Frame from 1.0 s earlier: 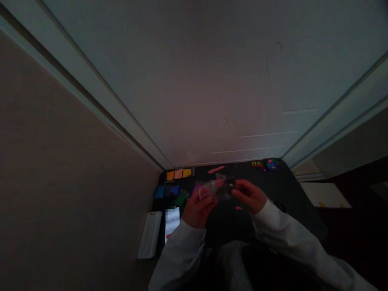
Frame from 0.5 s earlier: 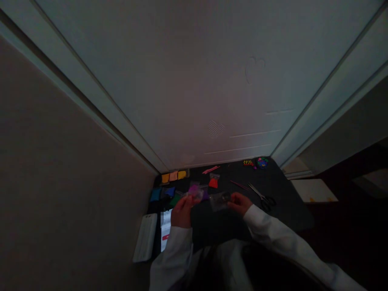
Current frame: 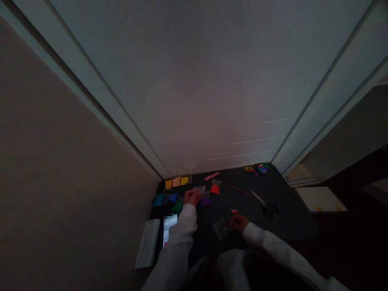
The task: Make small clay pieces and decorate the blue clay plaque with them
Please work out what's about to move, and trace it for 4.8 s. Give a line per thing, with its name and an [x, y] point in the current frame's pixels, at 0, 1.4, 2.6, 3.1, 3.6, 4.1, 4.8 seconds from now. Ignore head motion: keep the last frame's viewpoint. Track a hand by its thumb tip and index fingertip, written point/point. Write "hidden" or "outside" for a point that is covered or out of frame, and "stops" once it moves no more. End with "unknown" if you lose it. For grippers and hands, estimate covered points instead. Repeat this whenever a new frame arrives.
small pink clay piece: [235, 211] [230, 208] [231, 215] [234, 220] [234, 221] [236, 218] [237, 219]
clear plastic bag with pink tint: [199, 191] [205, 180] stops
left hand: [195, 189]/[195, 188] [201, 210]/[200, 208] [230, 217]/[230, 212] [235, 224]/[234, 219] [234, 220]/[235, 222] [235, 219]/[235, 220] [234, 217]/[235, 217]
right hand: [228, 220]/[226, 219] [232, 213]/[232, 210] [230, 222]/[235, 214] [237, 225]/[241, 223] [238, 223]/[236, 220] [238, 221]/[238, 219] [238, 218]/[241, 220]

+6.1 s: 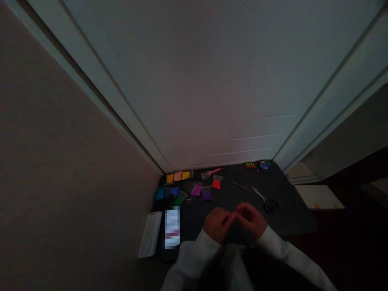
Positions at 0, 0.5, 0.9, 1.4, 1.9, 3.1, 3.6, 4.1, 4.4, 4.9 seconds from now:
small pink clay piece: [233, 215] [236, 215] [234, 211] [233, 215] [237, 218] stops
left hand: [234, 217]/[235, 220] [233, 213]/[232, 209] [236, 217]/[235, 211] [234, 217]/[235, 217] [237, 218]/[234, 217] [237, 220]/[240, 221] [236, 221]/[242, 223] [237, 223]/[239, 222] [238, 224]/[237, 220] [235, 221]/[234, 218]
right hand: [234, 214]/[237, 212] [240, 213]/[242, 211] [238, 213]/[241, 211] [237, 216]/[233, 214] [238, 214]/[237, 212] [238, 224]/[237, 219] [240, 226]/[237, 221] [240, 224]/[243, 227] [241, 221]/[241, 219] [239, 225]/[237, 218]

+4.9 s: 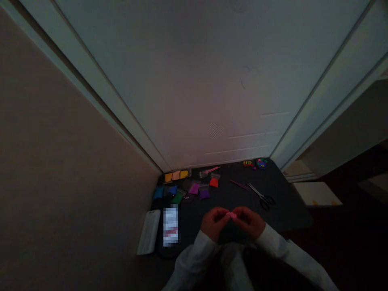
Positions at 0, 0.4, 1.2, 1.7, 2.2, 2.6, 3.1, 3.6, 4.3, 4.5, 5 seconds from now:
small pink clay piece: [232, 215] [232, 215] [232, 218] [226, 216] [217, 213] [218, 211] [216, 210] [216, 208] [217, 208] [217, 209] [216, 213]
left hand: [230, 215]/[229, 214] [231, 215]/[231, 212] [233, 219]/[234, 216] [229, 218]/[229, 213] [216, 205]/[219, 215] [218, 207]/[217, 207] [218, 208]/[220, 205] [215, 208]/[218, 204] [220, 208]/[220, 204] [219, 208]/[221, 207] [219, 211]/[219, 210]
right hand: [234, 220]/[232, 214] [233, 216]/[234, 217] [231, 222]/[237, 217] [230, 229]/[233, 217] [232, 226]/[233, 218] [233, 224]/[233, 218] [232, 222]/[232, 218] [231, 220]/[231, 217] [232, 220]/[232, 218] [233, 220]/[233, 219] [236, 221]/[235, 221]

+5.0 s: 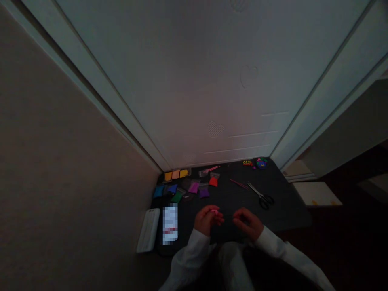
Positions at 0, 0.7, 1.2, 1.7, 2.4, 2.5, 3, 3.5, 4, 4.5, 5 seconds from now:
small pink clay piece: [215, 212] [218, 210] [220, 213] [224, 215] [227, 215] [228, 216] [229, 215] [230, 217] [230, 216] [229, 212] [230, 212]
left hand: [217, 210]/[218, 209] [219, 209]/[221, 206] [223, 211]/[221, 215] [226, 214]/[220, 213] [225, 212]/[226, 213] [226, 213]/[227, 213] [228, 214]/[226, 214] [228, 214]/[228, 216] [228, 211]/[229, 214] [228, 211]/[231, 211] [231, 216]/[233, 212]
right hand: [234, 220]/[234, 219] [234, 220]/[233, 220] [231, 221]/[231, 217] [230, 220]/[230, 218] [233, 217]/[230, 215] [233, 217]/[231, 216] [230, 221]/[230, 215] [231, 219]/[231, 217] [232, 215]/[231, 218] [232, 211]/[232, 211] [233, 210]/[234, 211]

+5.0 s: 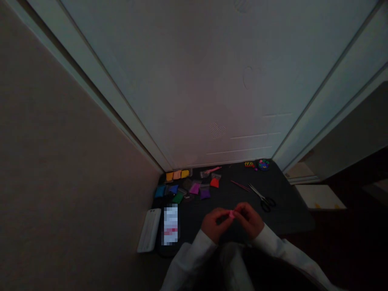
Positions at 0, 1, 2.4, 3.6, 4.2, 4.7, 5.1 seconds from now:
left hand: [233, 219]/[235, 214] [229, 214]/[234, 214] [224, 210]/[228, 213] [227, 211]/[229, 213] stops
right hand: [234, 213]/[236, 213] [235, 211]/[230, 210] [229, 213]/[230, 215] [232, 215]/[230, 211] stops

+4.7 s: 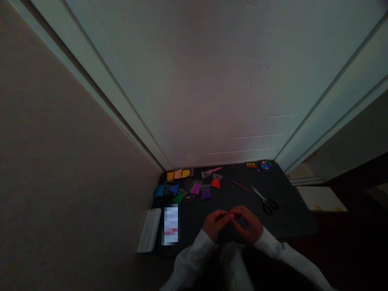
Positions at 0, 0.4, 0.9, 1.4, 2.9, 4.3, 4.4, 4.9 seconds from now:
right hand: [234, 219]/[229, 214] [234, 219]/[230, 215] [236, 219]/[232, 217] [234, 219]/[234, 217] [235, 221]/[228, 216] [232, 222]/[228, 215] [232, 222]/[228, 217] [233, 220]/[232, 222]

